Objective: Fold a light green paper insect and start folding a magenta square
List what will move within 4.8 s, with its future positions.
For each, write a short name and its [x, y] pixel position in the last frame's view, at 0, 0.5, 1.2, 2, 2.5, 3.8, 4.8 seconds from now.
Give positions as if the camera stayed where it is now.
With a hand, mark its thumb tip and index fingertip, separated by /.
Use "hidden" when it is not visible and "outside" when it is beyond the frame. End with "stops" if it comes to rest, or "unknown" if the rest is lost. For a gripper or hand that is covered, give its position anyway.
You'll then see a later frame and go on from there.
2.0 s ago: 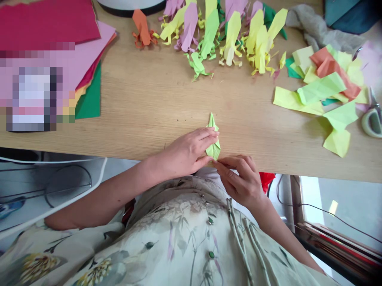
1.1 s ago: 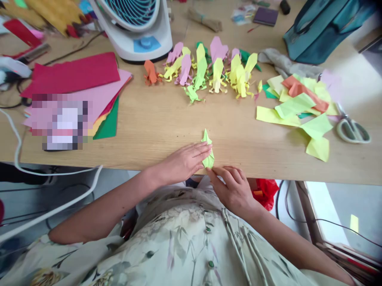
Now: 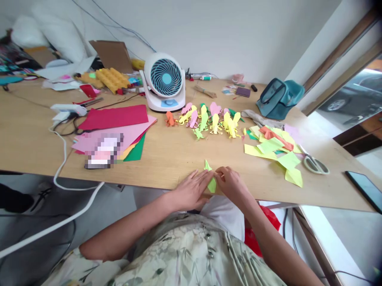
light green paper insect: [210, 178] [208, 175] [208, 178] [209, 174] [214, 177] [214, 145] [209, 144]
left hand: [209, 199]/[216, 175] [202, 171]/[204, 164] [205, 172]/[205, 165] [205, 173]/[208, 168] [212, 173]/[215, 160] [219, 145]/[214, 144] [215, 141]/[205, 144]
right hand: [217, 175]/[215, 175] [212, 177]/[212, 172] [213, 178]/[213, 172] [212, 175]/[212, 171] [218, 177]/[216, 170] [212, 147]/[214, 153] [208, 155]/[211, 162]

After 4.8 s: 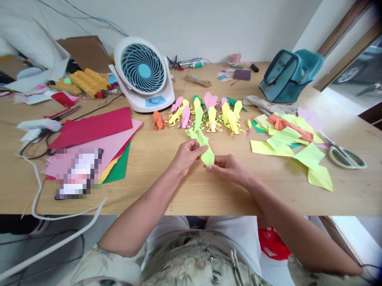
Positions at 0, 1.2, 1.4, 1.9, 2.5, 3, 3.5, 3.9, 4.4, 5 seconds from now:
light green paper insect: [206, 150] [216, 160] [217, 159] [216, 160] [210, 153] [209, 154] [210, 152] [210, 154] stops
left hand: [212, 147]/[201, 151] [225, 164]/[209, 169] [224, 164]/[205, 168] [223, 162]/[207, 167] [218, 156]/[212, 155] [216, 156]/[209, 155] [214, 155]/[207, 157] [220, 156]/[212, 154] [215, 154]/[204, 158] [214, 155]/[203, 160]
right hand: [206, 167]/[211, 173] [216, 156]/[223, 156] [215, 155]/[224, 155] [215, 155]/[220, 157] [210, 159]/[215, 162] [209, 161]/[213, 164] [209, 161]/[215, 166] [208, 159]/[214, 167] [212, 154]/[214, 162] [214, 155]/[216, 163]

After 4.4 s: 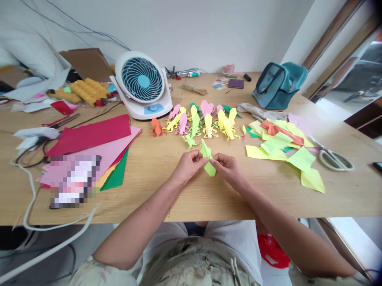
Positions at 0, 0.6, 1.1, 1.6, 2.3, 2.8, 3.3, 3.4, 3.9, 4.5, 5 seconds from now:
left hand: [212, 159]/[201, 163] [211, 160]/[201, 165] [215, 163]/[211, 168] [214, 162]/[214, 164] [215, 161]/[212, 165] [214, 158]/[213, 162] [213, 161]/[210, 159] [212, 161]/[210, 161] [211, 162]/[210, 155] [212, 162]/[210, 158] [210, 160]/[208, 161]
right hand: [209, 159]/[211, 166] [210, 160]/[213, 168] [216, 155]/[218, 157] [216, 154]/[222, 157] [215, 154]/[220, 156] [215, 155]/[217, 158] [213, 157]/[215, 158] stops

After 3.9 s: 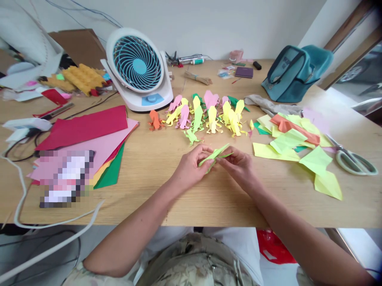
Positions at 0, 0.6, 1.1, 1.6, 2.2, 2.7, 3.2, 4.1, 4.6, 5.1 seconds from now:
light green paper insect: [214, 156] [213, 157] [212, 156] [212, 157] [212, 164] [210, 152] [212, 156] [213, 156] [210, 160] [209, 160]
left hand: [215, 162]/[214, 154] [216, 162]/[214, 158] [213, 160]/[211, 161] [210, 164]/[211, 160] [218, 161]/[210, 160] [212, 156]/[208, 146] [213, 160]/[213, 159] [216, 161]/[214, 162] stops
right hand: [216, 160]/[220, 161] [216, 159]/[219, 161] [217, 160]/[220, 160] [214, 162]/[215, 162] [219, 167]/[215, 168] [226, 153]/[220, 158] [217, 159]/[219, 164] [215, 157]/[219, 161] [215, 160]/[216, 163] [216, 159]/[220, 166]

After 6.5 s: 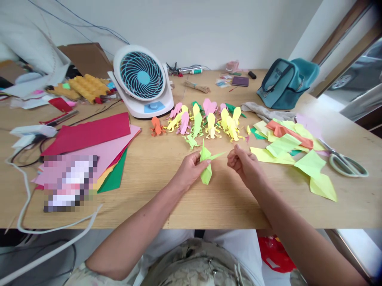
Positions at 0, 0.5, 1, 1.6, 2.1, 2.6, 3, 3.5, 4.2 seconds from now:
light green paper insect: [206, 162] [207, 167] [209, 168] [205, 165] [205, 163] [207, 166] [210, 163] [213, 160] [214, 161]
left hand: [215, 162]/[210, 161] [215, 163]/[209, 162] [216, 163]/[208, 164] [213, 164]/[207, 167] [213, 163]/[204, 168] [213, 160]/[205, 166] [209, 153]/[204, 162] [218, 163]/[209, 162] [205, 155]/[203, 154]
right hand: [233, 144]/[227, 158] [206, 174]/[212, 175] [206, 169]/[212, 174] [207, 168]/[210, 171] [209, 169]/[210, 171] [208, 169]/[210, 172] [211, 162]/[215, 168] [214, 159]/[216, 165] [211, 165]/[215, 166]

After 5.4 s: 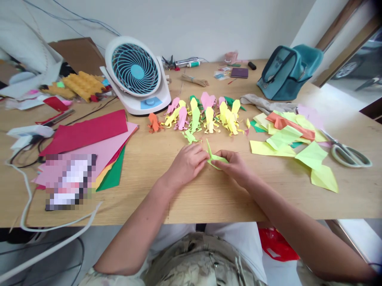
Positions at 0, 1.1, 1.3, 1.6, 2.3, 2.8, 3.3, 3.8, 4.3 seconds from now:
left hand: [207, 160]/[207, 162] [208, 161]/[210, 162] [209, 161]/[210, 163] [208, 159]/[211, 161] [213, 157]/[209, 157] [211, 155]/[207, 156] [210, 154]/[206, 154] [210, 154]/[207, 159] [212, 155]/[202, 160]
right hand: [210, 162]/[214, 164] [214, 161]/[216, 163] [215, 161]/[215, 163] [214, 160]/[217, 165] [210, 158]/[213, 163] [210, 157]/[212, 166] [214, 154]/[213, 159] [211, 155]/[212, 160] [208, 159]/[209, 160]

